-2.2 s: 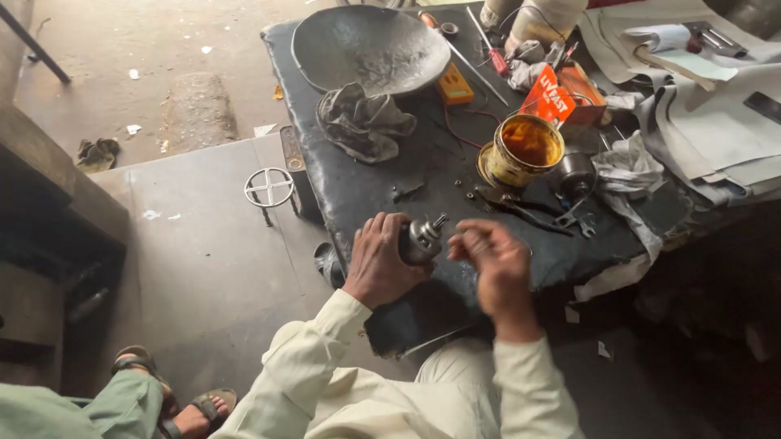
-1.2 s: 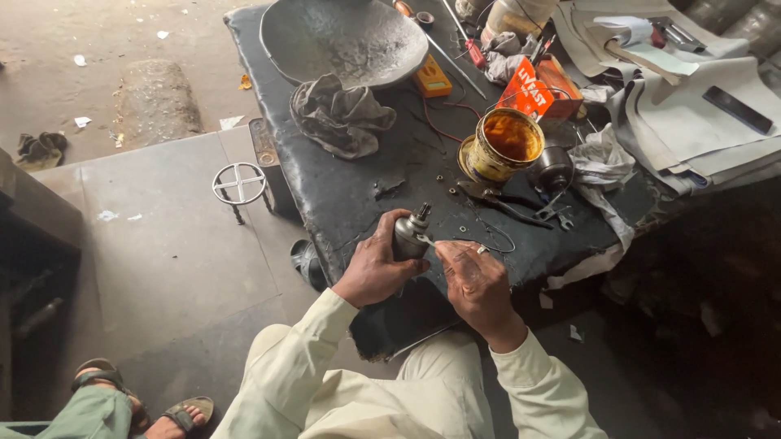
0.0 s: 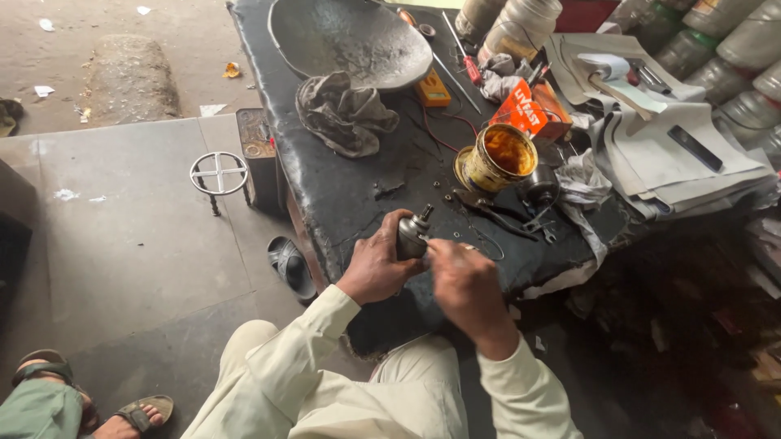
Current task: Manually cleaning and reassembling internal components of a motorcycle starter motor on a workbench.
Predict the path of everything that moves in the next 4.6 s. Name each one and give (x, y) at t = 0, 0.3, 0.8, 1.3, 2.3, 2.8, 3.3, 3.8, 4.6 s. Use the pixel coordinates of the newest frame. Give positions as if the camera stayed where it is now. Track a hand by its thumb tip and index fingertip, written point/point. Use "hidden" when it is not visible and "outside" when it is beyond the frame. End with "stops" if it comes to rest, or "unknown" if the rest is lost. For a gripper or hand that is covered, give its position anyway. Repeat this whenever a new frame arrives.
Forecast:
right hand: (435, 251)/(432, 243) (451, 244)/(448, 237) (447, 245)/(442, 240) (449, 245)/(443, 239) (447, 242)/(440, 237) (432, 236)/(426, 229) (430, 248)/(430, 244) (444, 245)/(437, 238) (448, 251)/(432, 236)

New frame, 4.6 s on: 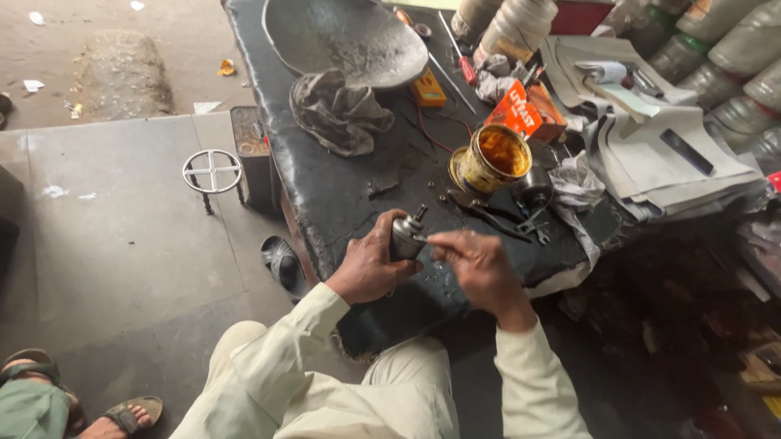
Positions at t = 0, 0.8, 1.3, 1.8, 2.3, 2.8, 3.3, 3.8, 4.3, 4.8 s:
silver starter motor: (406, 237) (408, 238) (400, 230) (403, 227) (419, 230) (434, 232) (450, 235) (396, 217) (381, 214) (384, 218)
small silver wrench: (423, 239) hidden hidden (464, 229) stops
dirty grey rag: (338, 112) (338, 112) (338, 112) (343, 108) (430, 212) (410, 212) (395, 199) (402, 184) stops
left hand: (419, 268)/(405, 216) (418, 260)/(407, 215) (419, 259)/(391, 187) (343, 143)/(321, 91) (425, 210)/(408, 175) (406, 187)/(389, 189) (386, 211)/(378, 160) (373, 210)/(386, 202) (369, 189)/(372, 186) (380, 189)/(376, 181)
right hand: (447, 252)/(431, 237) (425, 258)/(426, 259) (457, 239)/(460, 222) (402, 232)/(418, 201) (395, 251)/(440, 199) (379, 248)/(427, 197) (443, 241)/(484, 206) (455, 247)/(462, 225) (414, 239)/(409, 259) (399, 254)/(399, 262)

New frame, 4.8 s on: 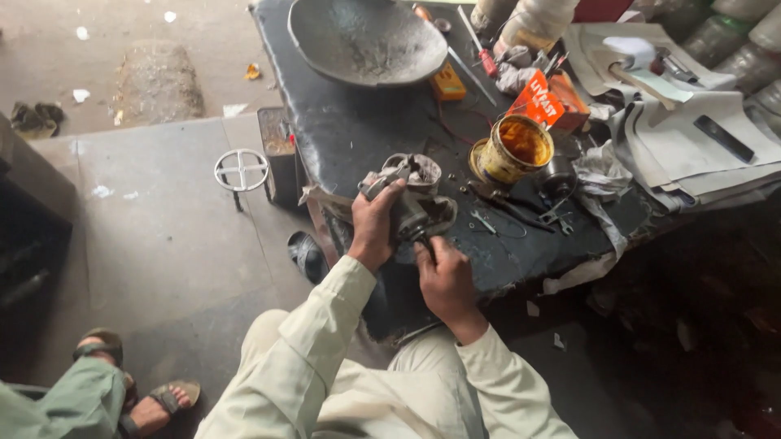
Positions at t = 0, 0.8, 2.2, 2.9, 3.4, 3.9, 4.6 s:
silver starter motor: (403, 210) (402, 212) (406, 206) (443, 228) (457, 216) stops
dark starter motor: (555, 178) (555, 178) (555, 178) (555, 178) (553, 174) (591, 172) (459, 193)
left hand: (398, 182)/(394, 175) (399, 182)/(397, 176) (393, 179)/(391, 175) (430, 203)/(418, 192) (447, 192)/(417, 162) (435, 184)/(417, 165) (462, 172)/(436, 152)
right hand: (418, 244)/(419, 253) (418, 245)/(408, 263) (425, 239)/(415, 253) (501, 221)/(501, 229) (542, 185)/(571, 164) (596, 174)/(589, 184) (454, 218)/(485, 178)

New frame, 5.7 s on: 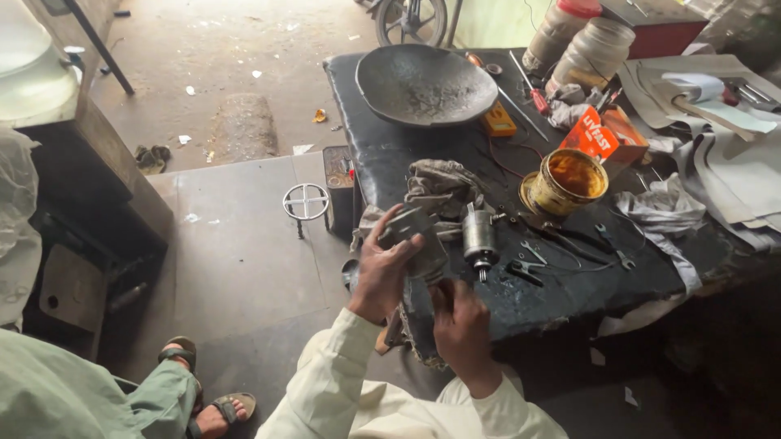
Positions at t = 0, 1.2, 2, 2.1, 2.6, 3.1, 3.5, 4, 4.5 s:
dark starter motor: (416, 240) (415, 245) (418, 245) (419, 245) (416, 244) (416, 244) (418, 245) (417, 244) (441, 254)
left hand: (415, 239)/(402, 208) (414, 226)/(413, 227) (418, 225)/(419, 228) (420, 227)/(419, 228) (413, 220)/(413, 222) (414, 223)/(414, 223) (418, 224)/(421, 226) (420, 226)/(423, 229) (436, 244)/(422, 230)
right hand: (435, 286)/(437, 287) (429, 280)/(437, 284) (434, 283)/(438, 286) (433, 282)/(438, 285) (433, 281)/(437, 286) (429, 280)/(436, 291) (432, 280)/(436, 296) (432, 283)/(433, 298) (454, 291)/(456, 308)

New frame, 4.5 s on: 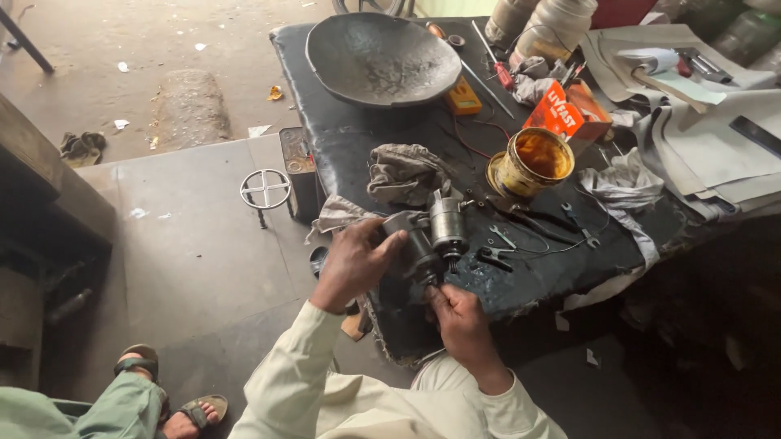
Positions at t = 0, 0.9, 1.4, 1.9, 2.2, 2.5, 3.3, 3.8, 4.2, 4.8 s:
silver starter motor: (448, 226) (448, 226) (448, 226) (446, 226) (451, 233) (467, 265) stops
dark starter motor: (414, 248) (398, 241) (400, 245) (401, 235) (405, 225) (395, 214) stops
left hand: (407, 239)/(392, 222) (411, 276)/(383, 214) (411, 277)/(383, 215) (410, 268)/(384, 206) (419, 262)/(394, 191) (463, 288)/(448, 205) (467, 305)/(467, 230) (466, 304)/(463, 230) (466, 306)/(458, 229) (467, 312)/(460, 239)
right hand: (429, 287)/(432, 304) (424, 292)/(428, 290) (426, 294)/(429, 293) (440, 278)/(448, 282) (457, 272)/(467, 283) (479, 308)/(478, 324) (483, 315)/(487, 318) (483, 319)/(488, 328) (476, 317)/(481, 320) (478, 311)/(483, 314)

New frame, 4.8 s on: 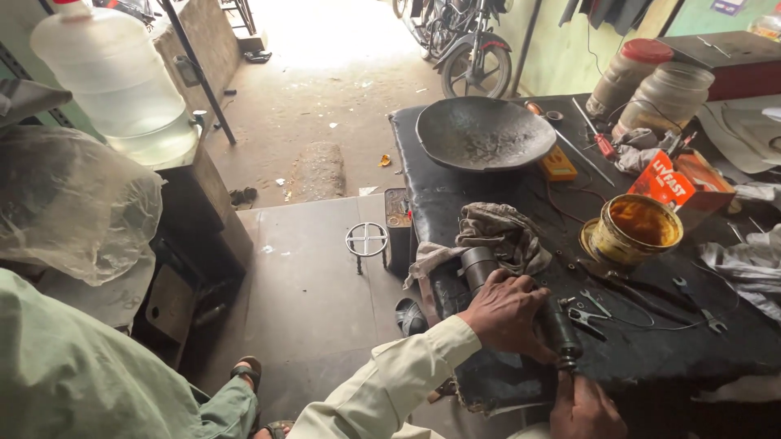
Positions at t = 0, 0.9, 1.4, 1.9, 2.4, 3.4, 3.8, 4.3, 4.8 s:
silver starter motor: (556, 328) (559, 331) (559, 331) (559, 331) (559, 331) (559, 331) (559, 331) (560, 325) (575, 328)
left hand: (548, 366)/(542, 294) (487, 313)/(469, 242) (474, 313)/(470, 248) (473, 320)/(465, 244) (471, 320)/(458, 247) (471, 318)/(457, 246) (471, 318)/(459, 246) (492, 333)/(491, 307) (575, 316)/(559, 282)
right hand: (563, 376)/(569, 381) (494, 325)/(505, 327) (483, 325)/(492, 331) (478, 322)/(487, 330) (481, 322)/(488, 333) (482, 320)/(488, 329) (482, 321)/(489, 331) (572, 383)/(585, 378) (559, 378)/(563, 386)

